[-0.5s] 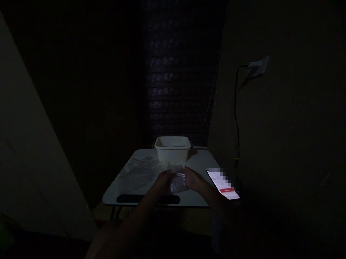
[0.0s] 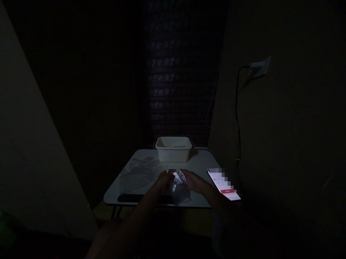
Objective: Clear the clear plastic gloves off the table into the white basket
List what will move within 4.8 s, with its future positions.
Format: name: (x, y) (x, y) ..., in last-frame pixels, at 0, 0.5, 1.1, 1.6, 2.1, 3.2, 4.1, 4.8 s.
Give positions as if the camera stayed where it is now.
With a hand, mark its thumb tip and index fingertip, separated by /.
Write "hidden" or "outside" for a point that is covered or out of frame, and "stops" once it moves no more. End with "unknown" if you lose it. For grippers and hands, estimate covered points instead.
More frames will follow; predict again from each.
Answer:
clear plastic glove: (180, 186) (182, 187) (178, 179) (180, 172) (180, 173) (177, 177) hidden hidden
left hand: (175, 177)/(176, 171) (178, 173)/(178, 176) (177, 176)/(177, 174) (176, 173)/(176, 175) (174, 174)/(176, 173) (173, 178)/(175, 170) (192, 205)/(186, 179) (192, 205)/(187, 182)
right hand: (181, 172)/(176, 176) (182, 175)/(183, 175) (183, 172)/(180, 174) (183, 173)/(183, 174) (184, 174)/(184, 174) (183, 174)/(182, 172) (182, 188)/(180, 180) (182, 190)/(180, 181)

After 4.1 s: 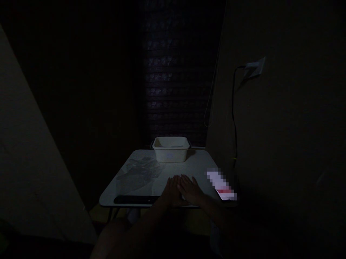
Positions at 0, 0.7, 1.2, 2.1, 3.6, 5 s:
clear plastic glove: hidden hidden hidden hidden (180, 187) (178, 179)
left hand: (189, 205)/(183, 179) (190, 205)/(184, 182) (191, 201)/(185, 182) (190, 203)/(184, 182) (173, 179)/(174, 180) (173, 177)/(171, 180)
right hand: (180, 189)/(177, 181) (179, 190)/(178, 182) (178, 190)/(177, 182) (179, 189)/(179, 180) (186, 184)/(183, 180) (179, 181)/(179, 181)

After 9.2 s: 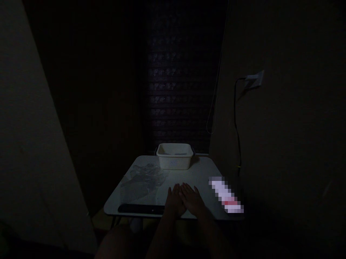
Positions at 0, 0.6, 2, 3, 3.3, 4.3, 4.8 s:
right hand: (181, 193)/(180, 186) (181, 193)/(180, 186) (184, 195)/(181, 186) (183, 194)/(181, 186) (182, 194)/(181, 186) (182, 194)/(181, 185) (185, 194)/(185, 181)

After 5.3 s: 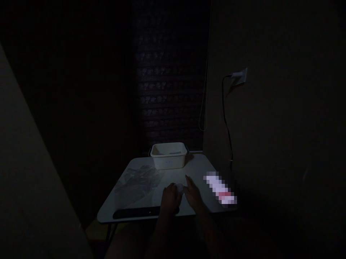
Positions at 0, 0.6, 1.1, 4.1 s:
clear plastic glove: (180, 189) (180, 189) (180, 184) (178, 179)
left hand: (180, 193)/(178, 188) (179, 194)/(178, 191) (171, 188)/(173, 186) (179, 187)/(177, 187)
right hand: (185, 188)/(186, 176) (185, 190)/(182, 188) (187, 190)/(185, 180) (180, 182)/(181, 174)

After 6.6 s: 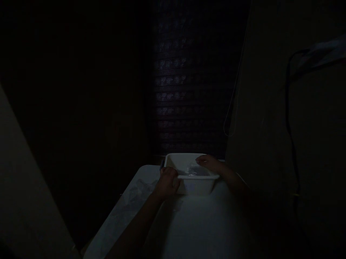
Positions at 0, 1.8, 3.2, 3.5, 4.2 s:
clear plastic glove: hidden (151, 206) hidden hidden (185, 213)
right hand: (198, 162)/(195, 162) (203, 177)/(201, 173) (193, 214)/(189, 205) (194, 217)/(190, 209) (190, 211)/(185, 197)

